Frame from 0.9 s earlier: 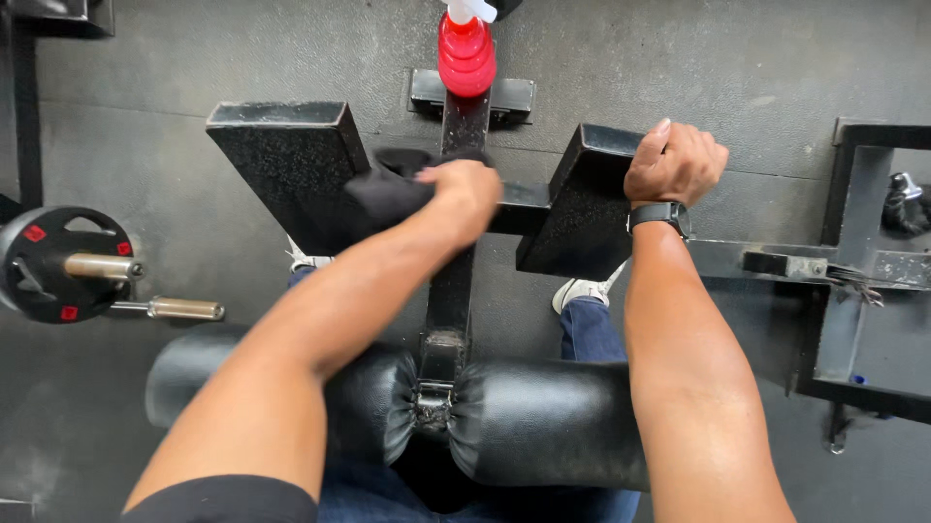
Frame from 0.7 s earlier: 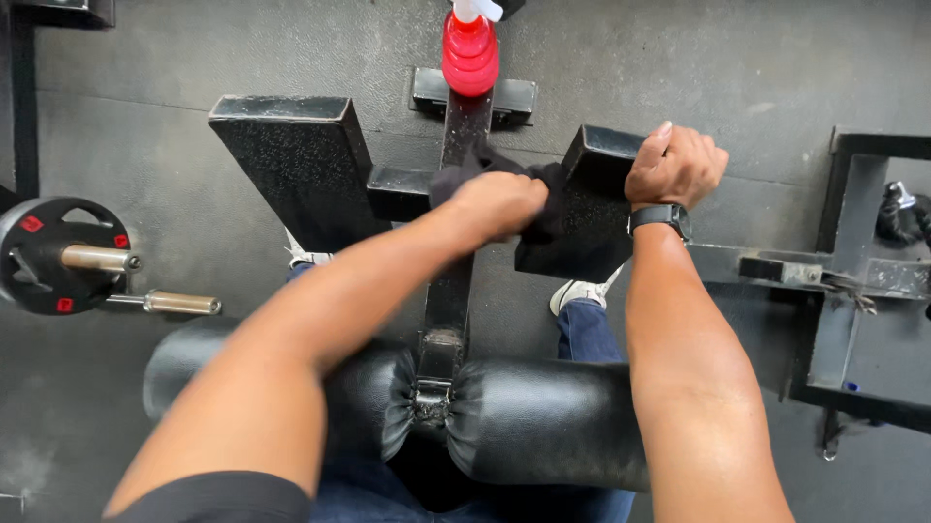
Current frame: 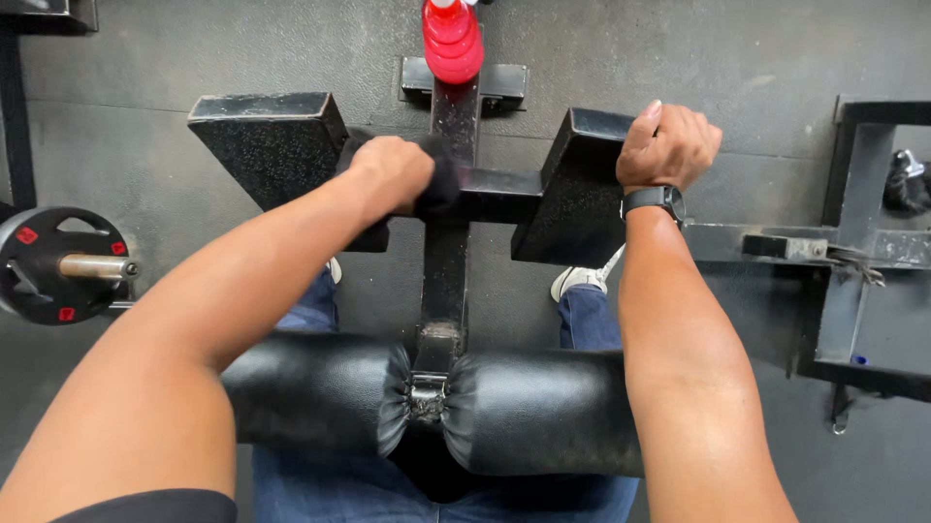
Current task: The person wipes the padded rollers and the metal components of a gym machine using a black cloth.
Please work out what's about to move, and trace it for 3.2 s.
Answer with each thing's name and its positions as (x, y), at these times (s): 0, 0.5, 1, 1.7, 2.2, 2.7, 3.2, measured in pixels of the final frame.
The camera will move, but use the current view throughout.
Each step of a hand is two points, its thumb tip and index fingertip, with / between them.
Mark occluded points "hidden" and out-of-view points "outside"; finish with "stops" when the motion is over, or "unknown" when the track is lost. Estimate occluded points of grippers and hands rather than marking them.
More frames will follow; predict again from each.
black cloth: (407, 169) (422, 182) (473, 179) (416, 190) (479, 178) (477, 181) (447, 183)
left hand: (418, 188)/(420, 188) (447, 220)/(448, 196) (506, 180)/(501, 180) (457, 223)/(450, 199) (497, 231)/(529, 178) (511, 204)/(518, 187) (494, 205)/(499, 192)

